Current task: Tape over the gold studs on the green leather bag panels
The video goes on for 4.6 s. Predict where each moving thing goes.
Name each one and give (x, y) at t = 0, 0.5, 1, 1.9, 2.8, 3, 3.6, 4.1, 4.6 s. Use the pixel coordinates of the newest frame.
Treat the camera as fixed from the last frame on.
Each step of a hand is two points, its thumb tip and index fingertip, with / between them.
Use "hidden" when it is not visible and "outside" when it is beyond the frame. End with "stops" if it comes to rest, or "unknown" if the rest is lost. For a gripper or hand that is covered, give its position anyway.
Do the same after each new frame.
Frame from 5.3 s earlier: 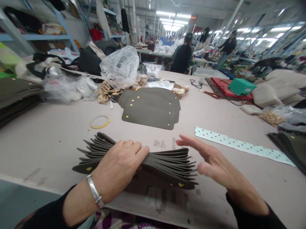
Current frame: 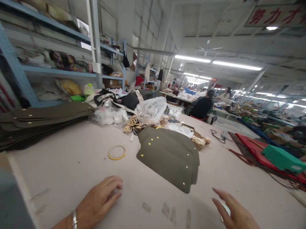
green studded leather panel: (164, 169) (164, 169) (164, 169) (156, 189) (148, 201) (150, 207) (152, 217) (157, 213) outside
overlapping green leather panels: (170, 148) (170, 148) (165, 150) (163, 160) (160, 165) (163, 165) (167, 168) (169, 166) (168, 170)
left hand: (119, 191)/(120, 191) (145, 142)/(140, 134) (149, 132)/(143, 131) (149, 145)/(145, 140) (149, 154)/(146, 145) (150, 155)/(146, 144) (155, 161)/(151, 148) (153, 138)/(150, 136) (158, 144)/(156, 140)
right hand: (208, 189)/(206, 180) (173, 133)/(174, 131) (172, 132)/(175, 133) (168, 139)/(172, 136) (167, 143)/(171, 140) (181, 142)/(183, 140) (198, 157)/(195, 157) (203, 153)/(200, 150) (198, 154)/(194, 152)

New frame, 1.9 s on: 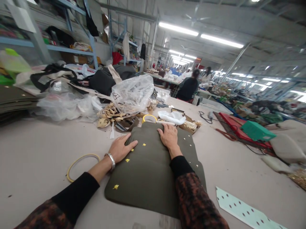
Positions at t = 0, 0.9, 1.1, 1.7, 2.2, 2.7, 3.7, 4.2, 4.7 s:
thin yellow tape roll: (84, 168) (84, 168) (84, 168) (84, 168) (84, 168) (84, 168) (83, 174) outside outside
green studded leather panel: (148, 190) (140, 211) (143, 219) outside (153, 224) outside outside stops
overlapping green leather panels: (154, 151) (151, 158) (154, 158) (159, 161) (161, 159) (161, 164) (164, 171) stops
left hand: (136, 141)/(130, 134) (136, 153)/(132, 141) (138, 155)/(131, 140) (145, 161)/(139, 144) (140, 133)/(135, 129) (147, 140)/(144, 133) (81, 192)/(83, 195) unknown
right hand: (158, 129)/(162, 125) (158, 135)/(162, 129) (174, 132)/(175, 129) (193, 147)/(188, 145) (198, 140)/(192, 137) (193, 143)/(188, 140) outside/(217, 215) outside unknown

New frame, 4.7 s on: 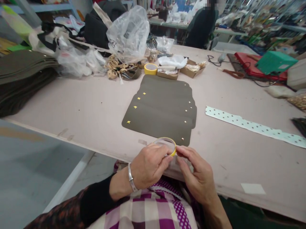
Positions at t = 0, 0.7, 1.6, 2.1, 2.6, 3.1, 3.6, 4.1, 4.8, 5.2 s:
thin yellow tape roll: (165, 148) (164, 138) (164, 127) (163, 127) (163, 127) (164, 127) (166, 130) (168, 129) (165, 127) (164, 127)
green studded leather panel: (155, 128) (155, 128) (155, 128) (155, 128) (155, 128) (151, 132) (149, 130) stops
left hand: (172, 159)/(173, 160) (175, 150)/(176, 150) (174, 139)/(172, 140) (174, 138)/(171, 140) (172, 138)/(171, 140) (170, 133)/(178, 129) (174, 140)/(179, 130) (178, 136)/(178, 141) (174, 138)/(173, 139) (173, 138)/(173, 139)
right hand: (181, 160)/(175, 149) (181, 152)/(178, 152) (184, 139)/(183, 142) (184, 138)/(184, 135) (184, 141)/(182, 144) (183, 145)/(181, 150) (181, 140)/(175, 140) (183, 135)/(182, 139) (185, 130)/(183, 131) (188, 128)/(189, 126)

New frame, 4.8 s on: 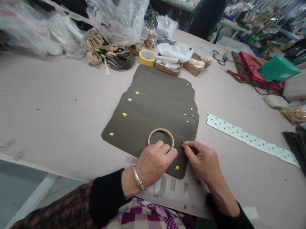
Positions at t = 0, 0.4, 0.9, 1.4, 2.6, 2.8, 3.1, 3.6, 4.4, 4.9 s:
thin yellow tape roll: (161, 140) (160, 140) (160, 140) (160, 154) (160, 141) (160, 140) (159, 140) (159, 140) (167, 150) (176, 143)
left hand: (171, 156)/(170, 158) (170, 156)/(171, 157) (169, 154)/(171, 156) (171, 166)/(183, 150) (170, 156)/(169, 159) (170, 156)/(169, 158) (170, 155)/(169, 158) (169, 155)/(170, 157) (179, 167)/(186, 154) (187, 158)/(186, 161)
right hand: (185, 146)/(182, 145) (190, 145)/(190, 140) (185, 144)/(181, 146) (188, 163)/(181, 158) (185, 141)/(183, 143) (184, 141)/(182, 142) (187, 140)/(188, 134) (185, 140)/(181, 143) (186, 166)/(181, 166) (193, 146)/(192, 149)

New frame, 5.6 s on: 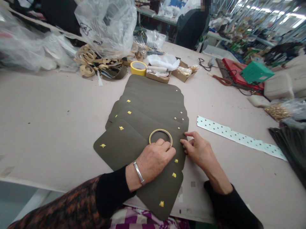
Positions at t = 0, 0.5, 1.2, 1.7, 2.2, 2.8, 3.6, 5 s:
thin yellow tape roll: (161, 139) (157, 140) (158, 135) (157, 145) (151, 147) (149, 127) (147, 130) (155, 140)
green studded leather panel: (131, 171) (131, 171) (128, 181) (124, 188) stops
left hand: (170, 155)/(169, 156) (164, 156)/(164, 157) (170, 150)/(167, 148) (164, 154)/(175, 138) (162, 159)/(167, 156) (159, 137)/(160, 138) (156, 141)/(158, 142) (166, 151)/(174, 134)
right hand: (183, 140)/(184, 138) (183, 141)/(180, 142) (180, 145)/(179, 141) (176, 155)/(171, 148) (173, 160)/(168, 162) (178, 135)/(177, 136) (172, 150)/(170, 154) (176, 156)/(170, 149)

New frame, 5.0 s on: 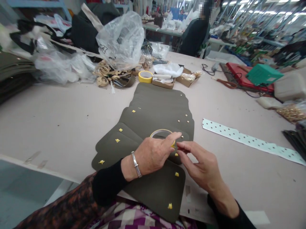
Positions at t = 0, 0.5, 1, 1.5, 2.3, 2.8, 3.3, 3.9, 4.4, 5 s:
thin yellow tape roll: (162, 139) (165, 140) (163, 140) (163, 135) (157, 137) (154, 140) (166, 139) (161, 137) (161, 132) (158, 135)
left hand: (173, 148)/(179, 134) (176, 154)/(181, 142) (173, 151)/(174, 152) (173, 147)/(171, 149) (164, 150)/(164, 151) (168, 152)/(164, 151) (173, 145)/(180, 141) (170, 150)/(175, 146) (172, 145)/(171, 148) (167, 148)/(166, 150)
right hand: (182, 153)/(176, 147) (183, 155)/(176, 152) (182, 153)/(178, 154) (185, 137)/(184, 139) (184, 139)/(181, 139) (182, 138)/(180, 140) (183, 146)/(178, 141) (179, 152)/(174, 153) (182, 139)/(182, 142) (179, 141)/(177, 144)

